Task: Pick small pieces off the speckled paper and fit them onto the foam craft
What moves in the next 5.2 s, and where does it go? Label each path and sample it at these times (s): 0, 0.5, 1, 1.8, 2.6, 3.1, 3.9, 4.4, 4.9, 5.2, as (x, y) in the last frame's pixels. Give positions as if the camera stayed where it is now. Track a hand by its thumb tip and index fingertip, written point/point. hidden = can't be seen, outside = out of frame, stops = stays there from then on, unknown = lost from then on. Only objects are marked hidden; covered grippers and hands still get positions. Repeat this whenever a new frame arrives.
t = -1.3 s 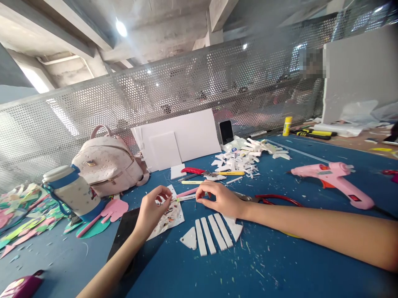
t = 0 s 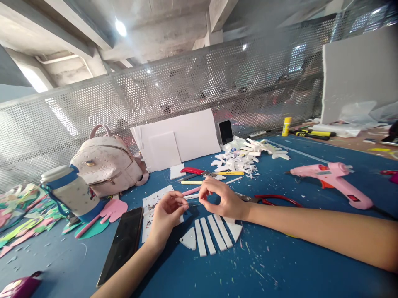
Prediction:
left hand: (189, 204)/(183, 198) (188, 204)/(182, 198) (189, 203)/(182, 197) (189, 204)/(182, 197) (186, 204)/(186, 203) (187, 205)/(189, 207) (189, 209)/(191, 210) (187, 208)/(189, 205) (186, 206)/(187, 202) (186, 206)/(187, 201)

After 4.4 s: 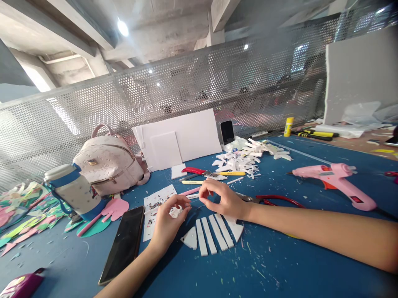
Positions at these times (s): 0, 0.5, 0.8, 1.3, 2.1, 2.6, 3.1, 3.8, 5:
left hand: (188, 207)/(190, 204) (187, 205)/(188, 201) (187, 206)/(188, 201) (186, 205)/(188, 201) (187, 207)/(193, 208) (189, 205)/(195, 206) (189, 204)/(191, 212) (189, 207)/(193, 208) (194, 209)/(198, 211)
right hand: (204, 199)/(204, 201) (204, 200)/(204, 202) (203, 200)/(204, 202) (203, 200)/(204, 202) (203, 204)/(202, 205) (203, 204)/(202, 205) (202, 205)/(202, 206) (203, 206)/(202, 207) (201, 209)/(198, 209)

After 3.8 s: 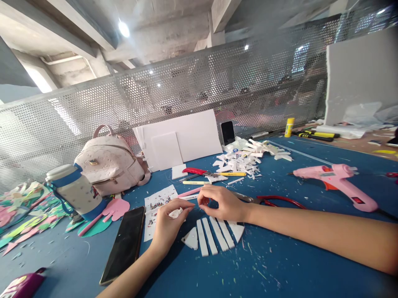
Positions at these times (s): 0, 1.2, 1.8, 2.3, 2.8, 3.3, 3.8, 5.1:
left hand: (190, 207)/(194, 209) (195, 209)/(199, 212) (204, 223)/(207, 229) (198, 214)/(201, 219) (193, 209)/(196, 214) (192, 207)/(195, 211) (159, 195)/(163, 189) (161, 200)/(170, 189)
right hand: (203, 206)/(203, 207) (202, 209)/(198, 210) (204, 190)/(202, 192) (207, 184)/(204, 186) (206, 188)/(198, 189) (198, 205)/(199, 206) (201, 195)/(201, 199) (200, 197)/(201, 201)

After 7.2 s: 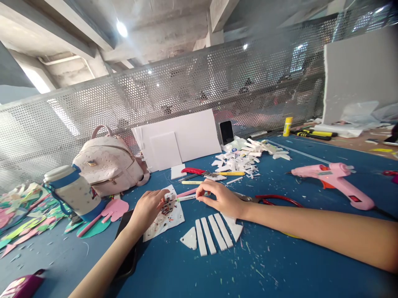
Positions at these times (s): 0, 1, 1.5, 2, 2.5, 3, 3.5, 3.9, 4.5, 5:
tiny bead: hidden hidden hidden hidden hidden (162, 198) (182, 203) (190, 209) stops
left hand: (161, 200)/(169, 195) (157, 199)/(166, 191) (158, 198)/(165, 193) (159, 200)/(164, 202) (160, 199)/(164, 201) (160, 198)/(160, 200) (180, 203)/(180, 196) (188, 209)/(186, 199) (188, 208)/(184, 197) (190, 207)/(183, 196)

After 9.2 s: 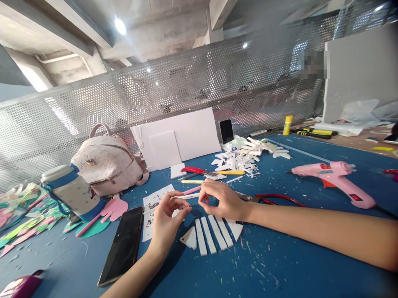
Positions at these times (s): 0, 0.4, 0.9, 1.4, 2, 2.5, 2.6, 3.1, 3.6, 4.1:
left hand: (190, 207)/(183, 196) (191, 207)/(184, 196) (191, 210)/(186, 202) (191, 209)/(187, 202) (190, 207)/(185, 200) (190, 206)/(186, 200) (190, 207)/(186, 200) (191, 207)/(186, 200) (192, 210)/(191, 205) (188, 202)/(191, 195)
right hand: (202, 202)/(205, 204) (201, 204)/(203, 207) (200, 208)/(200, 209) (200, 206)/(202, 208) (200, 204)/(202, 206) (201, 203)/(203, 205) (201, 203)/(202, 205) (201, 204)/(202, 206) (200, 208)/(202, 209) (200, 195)/(198, 199)

